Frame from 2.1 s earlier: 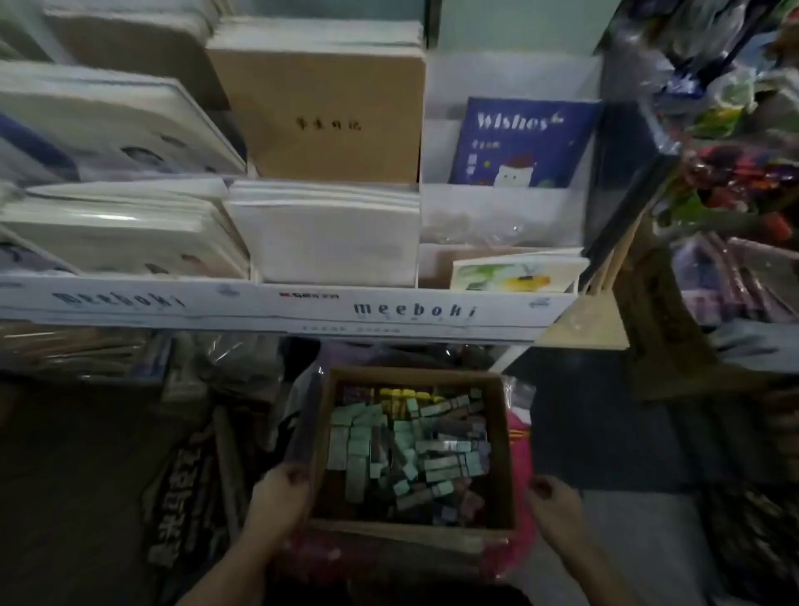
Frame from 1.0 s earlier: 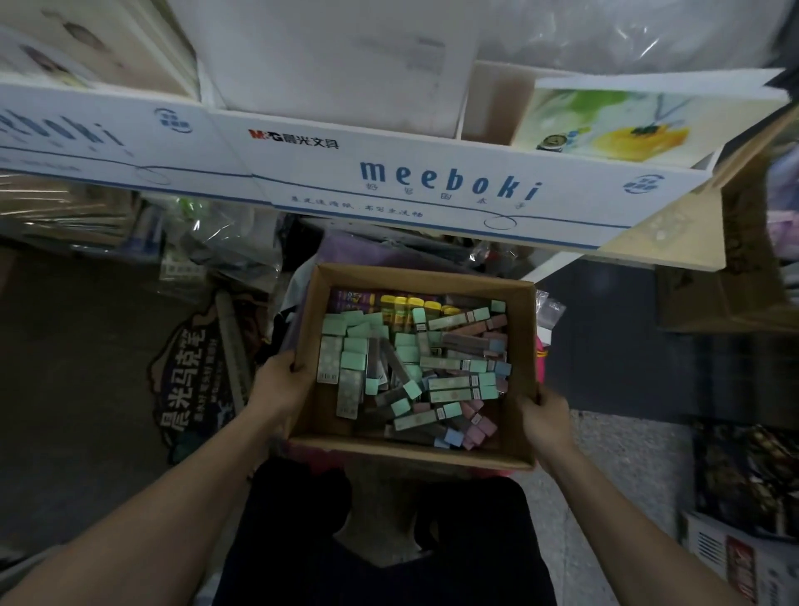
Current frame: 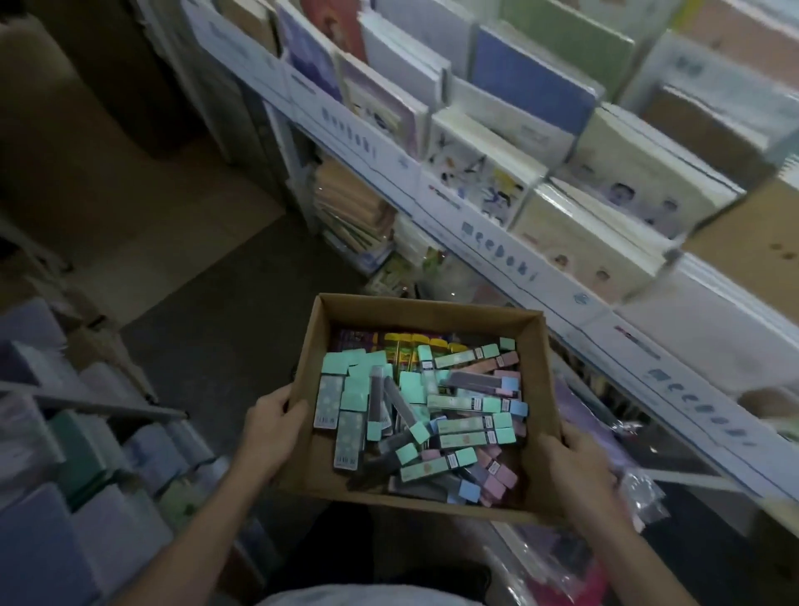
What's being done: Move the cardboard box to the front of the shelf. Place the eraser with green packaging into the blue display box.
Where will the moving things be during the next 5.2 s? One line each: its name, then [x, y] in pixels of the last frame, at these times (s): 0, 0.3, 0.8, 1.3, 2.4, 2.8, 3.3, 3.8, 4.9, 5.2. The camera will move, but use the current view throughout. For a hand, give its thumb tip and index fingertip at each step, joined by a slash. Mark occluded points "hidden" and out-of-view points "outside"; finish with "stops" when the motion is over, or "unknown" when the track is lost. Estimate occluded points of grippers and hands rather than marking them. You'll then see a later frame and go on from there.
open cardboard box: [422, 410] [297, 326] [175, 206] [61, 95] outside outside outside outside outside outside
slim green eraser pack: [477, 439] [355, 343] [230, 204] [118, 86] outside outside outside outside outside outside
slim green eraser pack: [474, 424] [352, 329] [222, 195] [107, 78] outside outside outside outside outside outside
slim green eraser pack: [464, 404] [344, 315] [210, 190] [95, 78] outside outside outside outside outside outside
left hand: [308, 397]/[326, 393] [180, 333]/[192, 327] [58, 264]/[66, 265] outside outside outside outside outside outside outside
right hand: [539, 440]/[527, 440] [422, 341]/[407, 340] [283, 181]/[262, 162] [152, 60]/[150, 63] outside outside outside outside outside outside

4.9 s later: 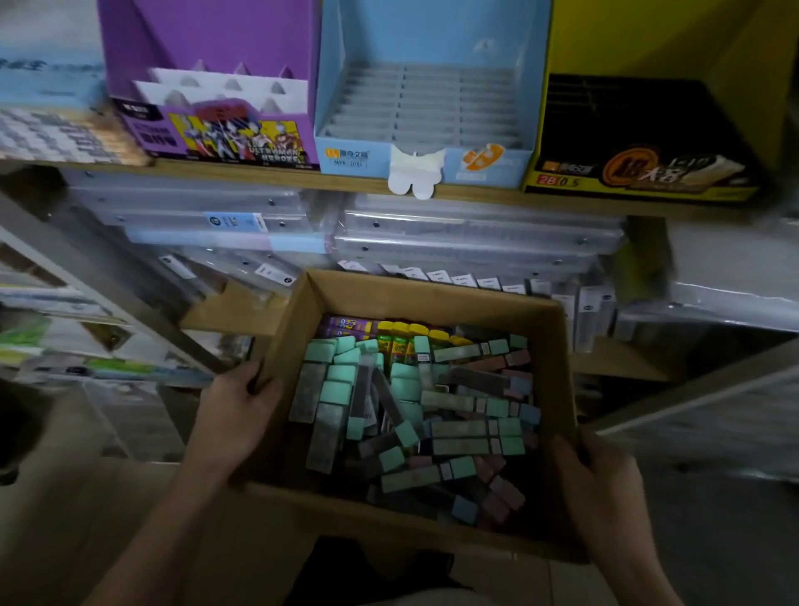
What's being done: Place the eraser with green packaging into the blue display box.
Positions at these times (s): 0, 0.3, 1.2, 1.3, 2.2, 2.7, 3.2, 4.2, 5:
open cardboard box: [419, 412] [417, 410] [416, 318] stops
slim green eraser pack: [478, 446] [478, 445] [466, 446] [467, 439] [467, 415] [462, 410] [442, 349] outside outside
slim green eraser pack: [476, 429] [476, 429] [466, 427] [465, 420] [451, 412] [451, 388] [409, 336] outside outside
slim green eraser pack: [464, 404] [465, 404] [458, 403] [461, 401] [438, 394] [436, 380] [390, 323] outside outside
left hand: [276, 381]/[274, 393] [284, 378]/[280, 383] [453, 426]/[455, 382] [452, 428]/[456, 387] [455, 415]/[448, 396] [464, 408]/[465, 391] [411, 324]/[427, 312] outside outside
right hand: [554, 432]/[544, 442] [558, 434]/[553, 451] [491, 444]/[511, 384] [490, 435]/[511, 380] [459, 412]/[487, 381] [456, 404]/[462, 384] [447, 326]/[436, 315] outside outside

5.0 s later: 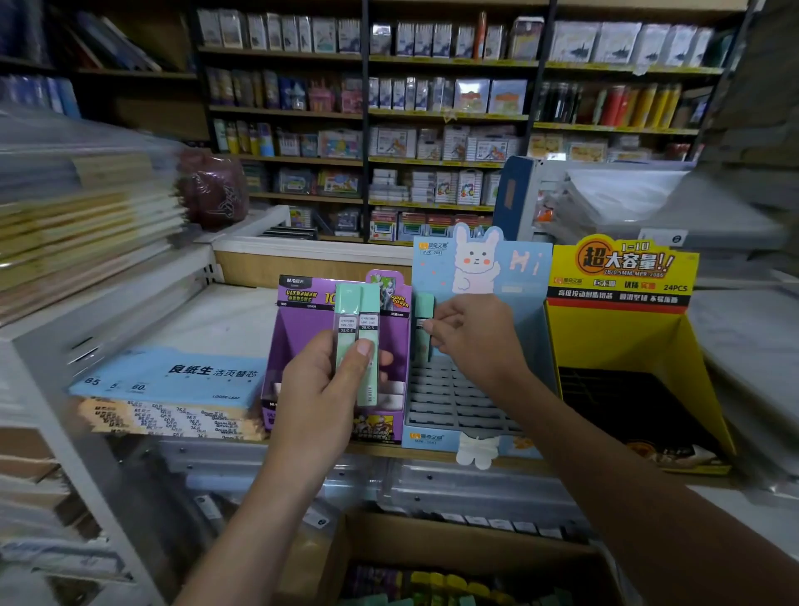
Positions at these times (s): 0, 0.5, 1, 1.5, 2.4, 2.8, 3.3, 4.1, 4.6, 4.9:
slim green eraser pack: [368, 344] [375, 345] [435, 334] [460, 315] [443, 330] [447, 339] stops
slim green eraser pack: [347, 337] [355, 337] [354, 333] [344, 344] [359, 345] [391, 322] [434, 337] [450, 314] [429, 328] [424, 334]
left hand: [362, 338]/[379, 337] [370, 340]/[381, 332] [359, 340]/[381, 349] [349, 340]/[365, 359] [362, 343]/[366, 338] [396, 318]/[402, 318] [440, 339]/[441, 340] [344, 367]/[343, 378] [337, 366]/[339, 382] [337, 370]/[341, 379]
right hand: [428, 319]/[433, 320] [426, 322]/[423, 328] [445, 317]/[447, 328] [467, 306]/[469, 309] [447, 323]/[463, 344] [527, 328]/[524, 338] [473, 342]/[469, 331] [457, 303]/[461, 299] [438, 310]/[440, 305] [430, 320]/[435, 321]

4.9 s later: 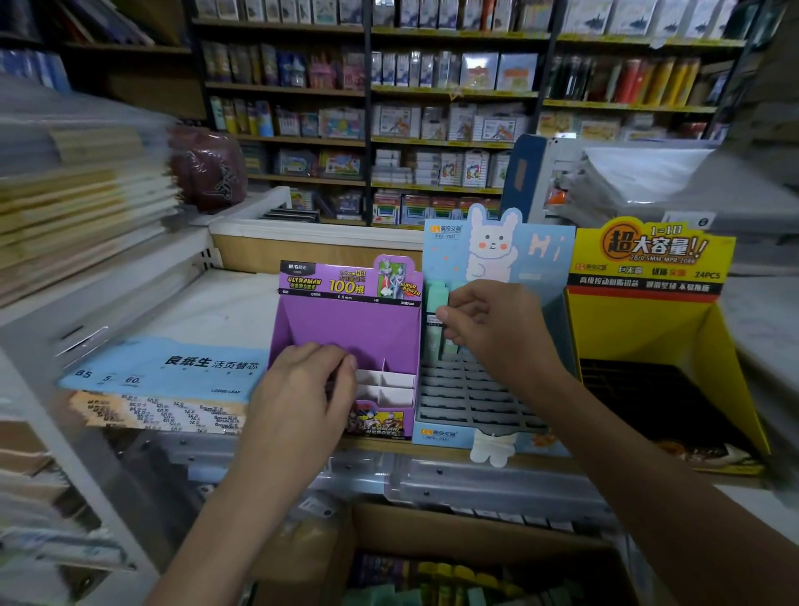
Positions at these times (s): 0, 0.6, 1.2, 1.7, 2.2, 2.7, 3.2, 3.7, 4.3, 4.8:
slim green eraser pack: hidden hidden hidden outside outside outside outside outside [474, 598] outside
slim blue eraser pack: hidden hidden hidden hidden hidden hidden hidden outside [441, 596] [443, 598]
left hand: [343, 362]/[348, 372] [353, 388]/[359, 378] outside outside outside outside outside outside outside outside
right hand: [442, 309]/[447, 310] [506, 348]/[503, 343] outside outside outside outside outside outside outside outside

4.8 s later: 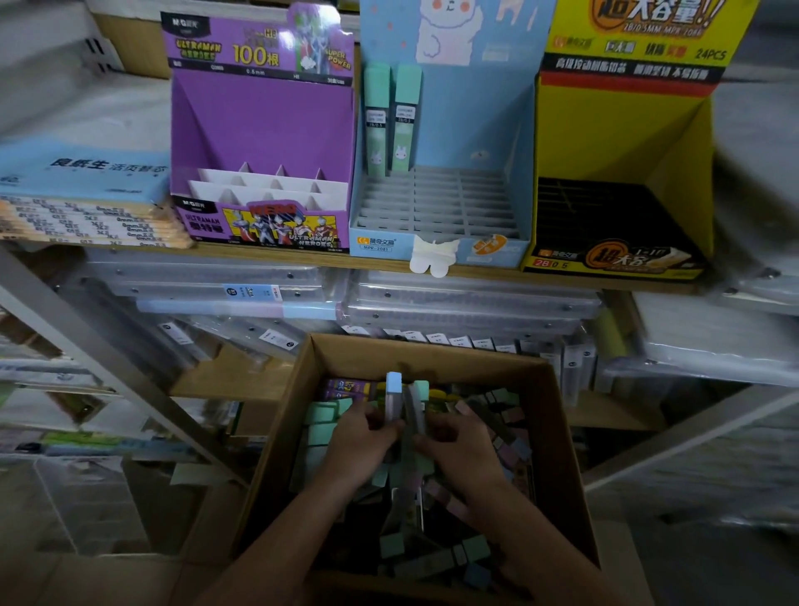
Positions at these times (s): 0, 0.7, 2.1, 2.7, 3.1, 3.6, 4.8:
slim green eraser pack: [418, 412] [417, 423] [454, 269] [428, 93] [409, 108] [401, 117] [397, 82]
slim green eraser pack: hidden [403, 451] [362, 307] [303, 204] [292, 192] [300, 186] [403, 69]
slim blue eraser pack: [393, 402] [391, 391] [329, 287] [283, 196] [281, 190] [293, 186] [269, 177]
slim green-capped eraser pack: hidden [393, 471] [344, 389] [310, 309] [305, 301] [311, 302] [253, 219]
left hand: [401, 422]/[390, 427] [409, 405]/[419, 398] [380, 312]/[385, 301] [312, 202]/[328, 204] [309, 197]/[330, 197] [321, 192]/[343, 190] [289, 193]/[310, 192]
right hand: [413, 440]/[417, 426] [412, 437]/[407, 410] [509, 243]/[485, 223] [450, 55]/[468, 30] [423, 75]/[431, 52] [421, 97]/[413, 70] [433, 55]/[443, 50]

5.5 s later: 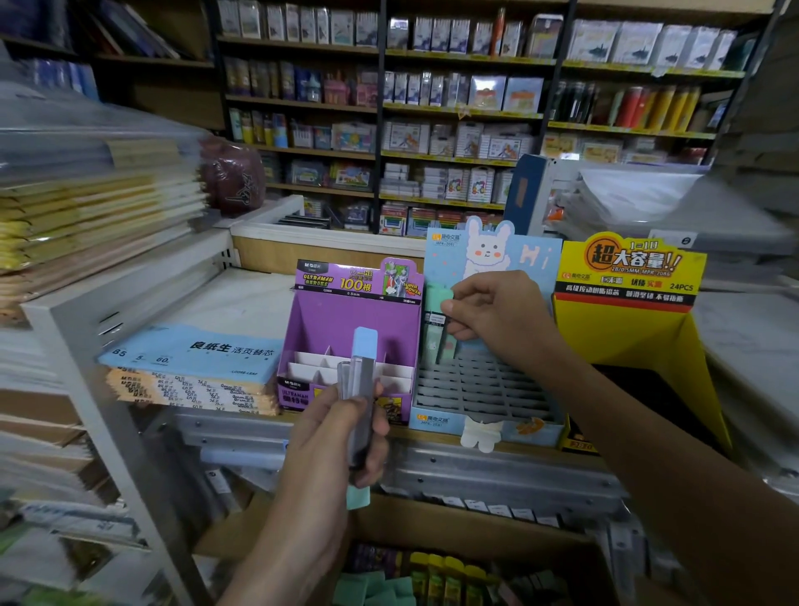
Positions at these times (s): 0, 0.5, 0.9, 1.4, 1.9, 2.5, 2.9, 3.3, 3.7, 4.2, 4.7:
slim green eraser pack: [434, 326] [434, 328] [458, 317] stops
slim blue eraser pack: [362, 390] [382, 383] [422, 384] [446, 377] [482, 318] [467, 323] [489, 314] [479, 321] stops
slim green-capped eraser pack: [351, 431] [364, 429] [395, 425] [406, 419] [379, 427] [377, 421] [376, 418] [377, 409] [389, 400] [411, 368] [451, 336]
left hand: [360, 399]/[395, 391] [384, 394]/[400, 398] [424, 407]/[423, 406] [456, 409]/[444, 392] [373, 404]/[412, 383] [378, 400]/[406, 387] [377, 397]/[405, 383] [371, 396]/[382, 394] [389, 418]/[407, 396] [412, 375]/[401, 355] [456, 327]/[450, 329]
right hand: [447, 306]/[452, 301] [443, 313]/[453, 313] [429, 327]/[431, 350] [457, 340]/[454, 342] [501, 292]/[509, 280] [483, 299]/[492, 288] [500, 291]/[505, 278] [493, 296]/[495, 286] [490, 301]/[481, 291] [544, 321]/[535, 314] [596, 391]/[600, 408]

